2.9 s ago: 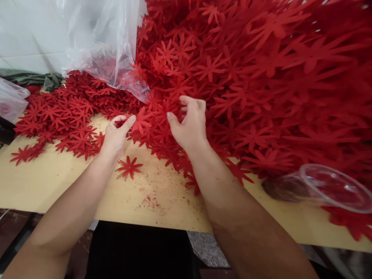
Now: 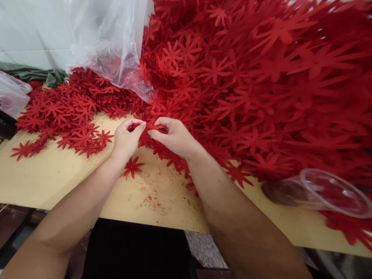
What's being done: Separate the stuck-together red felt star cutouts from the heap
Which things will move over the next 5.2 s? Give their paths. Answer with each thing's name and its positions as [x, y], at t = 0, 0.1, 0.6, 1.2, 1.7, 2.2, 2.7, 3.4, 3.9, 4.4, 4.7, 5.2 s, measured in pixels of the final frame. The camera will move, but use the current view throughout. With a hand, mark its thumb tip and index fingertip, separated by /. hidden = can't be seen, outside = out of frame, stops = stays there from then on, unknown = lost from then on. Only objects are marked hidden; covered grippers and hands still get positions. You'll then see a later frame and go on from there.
red felt star cutout stack: [149, 126] [148, 126] [147, 120] [138, 121] [142, 123] [147, 119] [152, 117] [136, 112] [150, 118] [148, 118] [141, 116] [145, 117]
left hand: [145, 124]/[144, 125] [137, 120]/[136, 122] [142, 123]/[139, 116] [140, 116]/[146, 117] [143, 120]/[145, 132] [144, 123]/[146, 127] [149, 119]/[147, 125] [133, 115]/[128, 120] [148, 121]/[145, 125] [144, 118]/[141, 122] [133, 116]/[132, 120] [138, 119]/[138, 125]
right hand: [147, 133]/[154, 134] [149, 131]/[156, 134] [155, 120]/[160, 122] [168, 111]/[179, 103] [142, 129]/[141, 122] [146, 125]/[149, 119] [152, 116]/[154, 122] [155, 118]/[162, 117] [146, 122]/[151, 123] [143, 125]/[149, 130] [145, 126]/[153, 133] [159, 117]/[161, 113]

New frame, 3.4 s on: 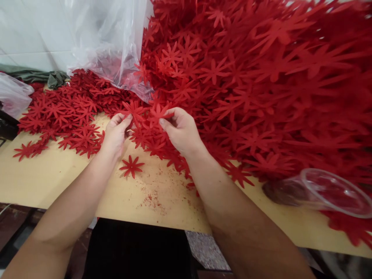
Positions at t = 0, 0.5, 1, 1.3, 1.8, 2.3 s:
red felt star cutout stack: [135, 113] [150, 119] [147, 118] [141, 117] [145, 118] [151, 118]
left hand: [133, 116]/[128, 121] [148, 122]/[145, 125] [143, 119]/[141, 122] [133, 117]/[132, 120] [138, 119]/[137, 126] [146, 124]/[145, 127]
right hand: [155, 119]/[161, 118] [145, 122]/[151, 123] [143, 125]/[149, 130] [145, 126]/[153, 133] [159, 117]/[161, 113] [149, 121]/[151, 124]

